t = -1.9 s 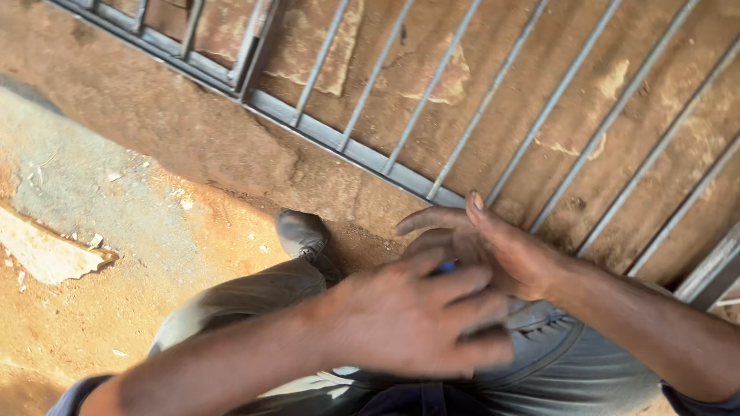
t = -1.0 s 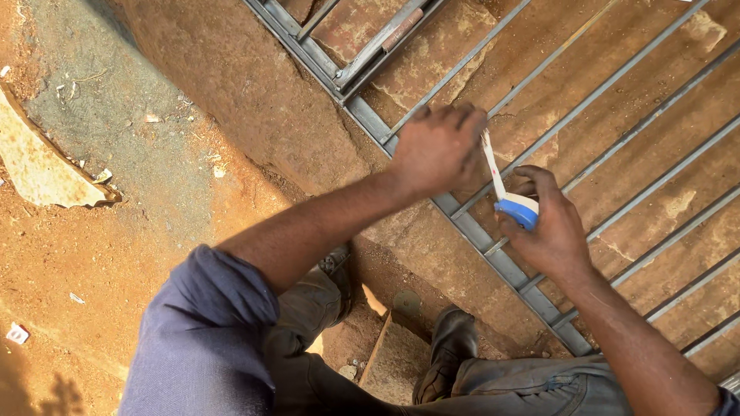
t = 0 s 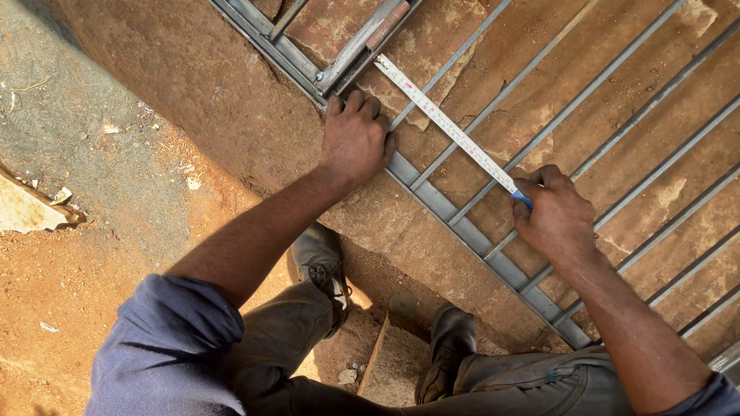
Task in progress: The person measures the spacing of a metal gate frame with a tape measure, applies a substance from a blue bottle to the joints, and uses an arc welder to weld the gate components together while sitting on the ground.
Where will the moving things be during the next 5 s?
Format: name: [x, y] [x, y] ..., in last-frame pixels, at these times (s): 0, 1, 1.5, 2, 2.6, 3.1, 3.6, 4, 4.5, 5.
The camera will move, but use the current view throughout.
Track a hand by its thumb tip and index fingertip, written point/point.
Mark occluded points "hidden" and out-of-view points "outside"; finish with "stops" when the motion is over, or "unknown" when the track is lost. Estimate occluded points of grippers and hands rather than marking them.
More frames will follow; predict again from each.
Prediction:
blue and white tape measure: [525, 199] [529, 191] [602, 208] [577, 217] [574, 220] [654, 269] [620, 261] [617, 260] [688, 309] [627, 311]
left hand: [388, 137]/[374, 131] [391, 133]/[377, 131] [410, 139]/[400, 104] [425, 173]/[418, 162] [429, 170]/[422, 164] [473, 212]/[468, 182] [469, 211]/[459, 202] [469, 212]/[459, 205] [486, 237]/[498, 193] [496, 247]/[485, 238]
right hand: [518, 204]/[517, 185] [519, 203]/[518, 185] [586, 215]/[584, 193] [570, 231]/[564, 211] [567, 231]/[563, 211] [641, 274]/[638, 254] [610, 274]/[608, 254] [610, 270]/[605, 251] [671, 314]/[667, 294] [614, 327]/[616, 305]

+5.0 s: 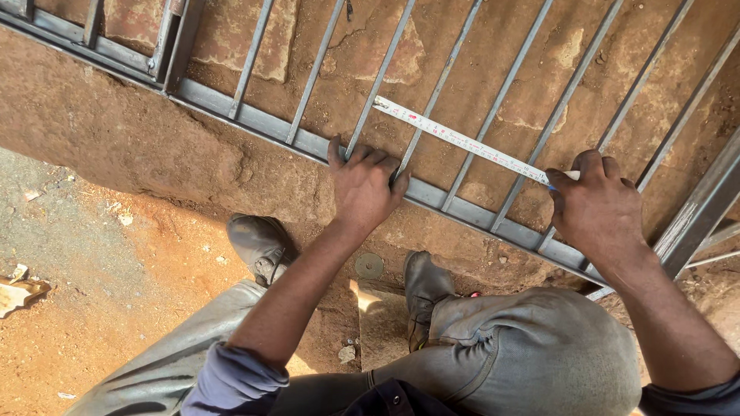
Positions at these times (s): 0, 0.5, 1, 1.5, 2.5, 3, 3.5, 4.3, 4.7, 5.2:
blue and white tape measure: [563, 180] [561, 178] [565, 177] [615, 205] [603, 207] [655, 244] [631, 246] [629, 244] [647, 245] [519, 190]
left hand: [405, 171]/[394, 166] [407, 171]/[397, 168] [409, 173]/[398, 168] [453, 195]/[437, 173] [458, 196]/[445, 190] [480, 208]/[466, 179] [495, 219]/[481, 208] [495, 221]/[481, 213] [516, 229]/[496, 200] [526, 154]/[525, 163]
right hand: [555, 202]/[551, 178] [552, 200]/[550, 179] [560, 194]/[558, 176] [605, 220]/[600, 202] [592, 224]/[588, 205] [646, 259]/[641, 241] [621, 258]/[613, 240] [621, 258]/[614, 240] [629, 249]/[627, 237] [538, 212]/[581, 177]

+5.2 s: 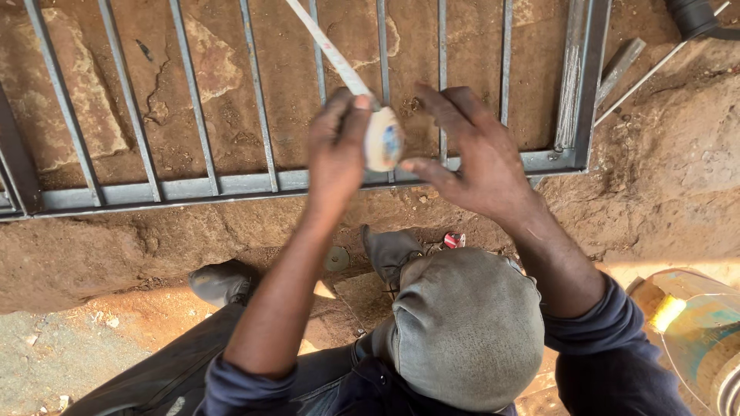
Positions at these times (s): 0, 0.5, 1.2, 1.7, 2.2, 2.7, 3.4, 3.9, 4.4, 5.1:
blue and white tape measure: [383, 139] [231, 137] [246, 140] [248, 140] [261, 133] [297, 122] [297, 124] [352, 105] stops
left hand: [364, 102]/[377, 108] [244, 136]/[235, 129] [253, 138]/[244, 134] [254, 141]/[244, 136] [270, 134]/[262, 129] [303, 125]/[295, 119] [305, 124]/[298, 119] [360, 105]/[350, 96] [361, 108]/[352, 97] [363, 111]/[354, 101]
right hand: [417, 149]/[436, 92] [438, 157]/[449, 149] [443, 157]/[448, 159] [441, 156]/[447, 160] [480, 148]/[509, 121] [487, 154]/[498, 137] [492, 152]/[502, 135] [483, 149]/[494, 140] stops

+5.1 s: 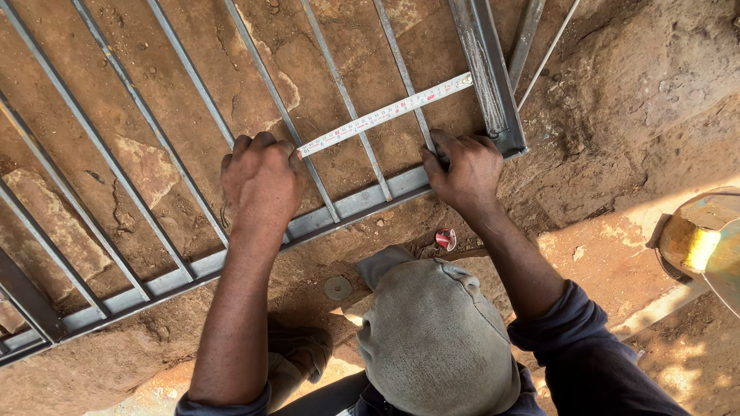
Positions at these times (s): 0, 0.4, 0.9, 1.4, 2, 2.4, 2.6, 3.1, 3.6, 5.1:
blue and white tape measure: [289, 156] [287, 157] [288, 158] [288, 156] [229, 184] [241, 186] [240, 188] [244, 185] [277, 209] [519, 85]
left hand: [297, 160]/[287, 154] [296, 161]/[287, 151] [296, 162]/[286, 153] [292, 159]/[283, 151] [233, 180]/[229, 177] [242, 187]/[238, 182] [241, 188]/[237, 183] [247, 188]/[241, 184] [280, 180]/[279, 182] [347, 187]/[335, 189]
right hand: [427, 150]/[436, 134] [426, 151]/[436, 135] [426, 151]/[435, 135] [427, 151]/[435, 135] [392, 175]/[415, 134] [378, 181]/[382, 158] [375, 181]/[379, 159] [375, 180]/[379, 161] [366, 206]/[368, 148] [528, 107]/[505, 89]

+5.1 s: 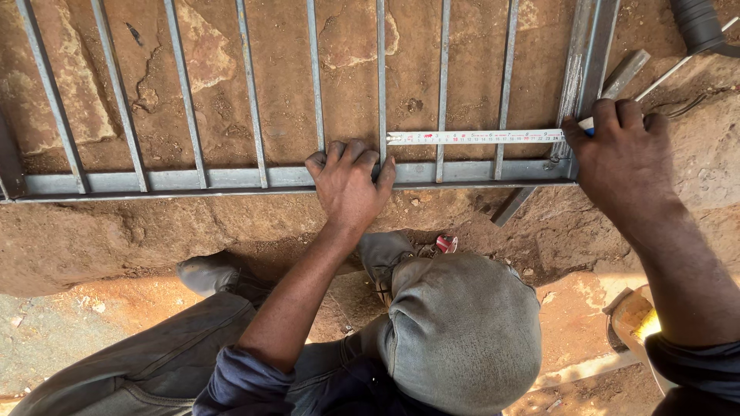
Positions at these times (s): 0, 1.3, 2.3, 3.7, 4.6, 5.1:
blue and white tape measure: [589, 128] [549, 123] [545, 121] [573, 109] [559, 117] [504, 112]
left hand: [388, 162]/[372, 160] [344, 154]/[311, 139] [341, 162]/[323, 164] [343, 169]/[319, 159] [343, 162]/[330, 161] [284, 161]/[262, 157]
right hand: [589, 152]/[572, 127] [553, 140]/[531, 126] [542, 130]/[526, 116] [558, 120]/[542, 106] [553, 138]/[535, 117] [508, 126]/[487, 110]

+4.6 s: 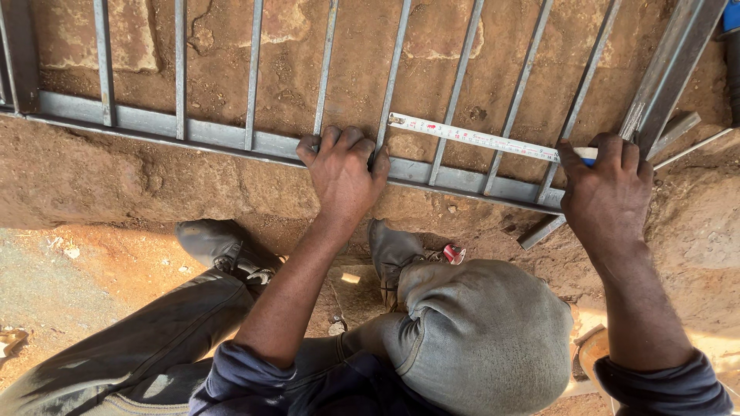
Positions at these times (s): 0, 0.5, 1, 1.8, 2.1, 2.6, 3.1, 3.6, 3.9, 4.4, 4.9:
blue and white tape measure: [586, 156] [541, 140] [522, 141] [454, 129] [461, 123] [389, 117] [384, 123] [323, 112] [241, 111] [227, 117] [235, 115]
left hand: [381, 155]/[368, 152] [324, 142]/[302, 132] [320, 142]/[305, 140] [249, 142]/[240, 136] [249, 144]/[239, 139] [207, 141]/[173, 128] [182, 135]/[171, 133] [174, 134]/[159, 131] [116, 138]/[90, 130] [115, 126]/[108, 129] [111, 130]/[109, 134]
right hand: [577, 174]/[564, 152] [543, 154]/[525, 135] [522, 157]/[506, 131] [455, 146]/[440, 122] [451, 140]/[440, 117] [381, 137]/[375, 112] [379, 139]/[372, 114] [318, 128]/[309, 103] [245, 125]/[239, 103] [238, 139]/[225, 109] [237, 132]/[232, 110]

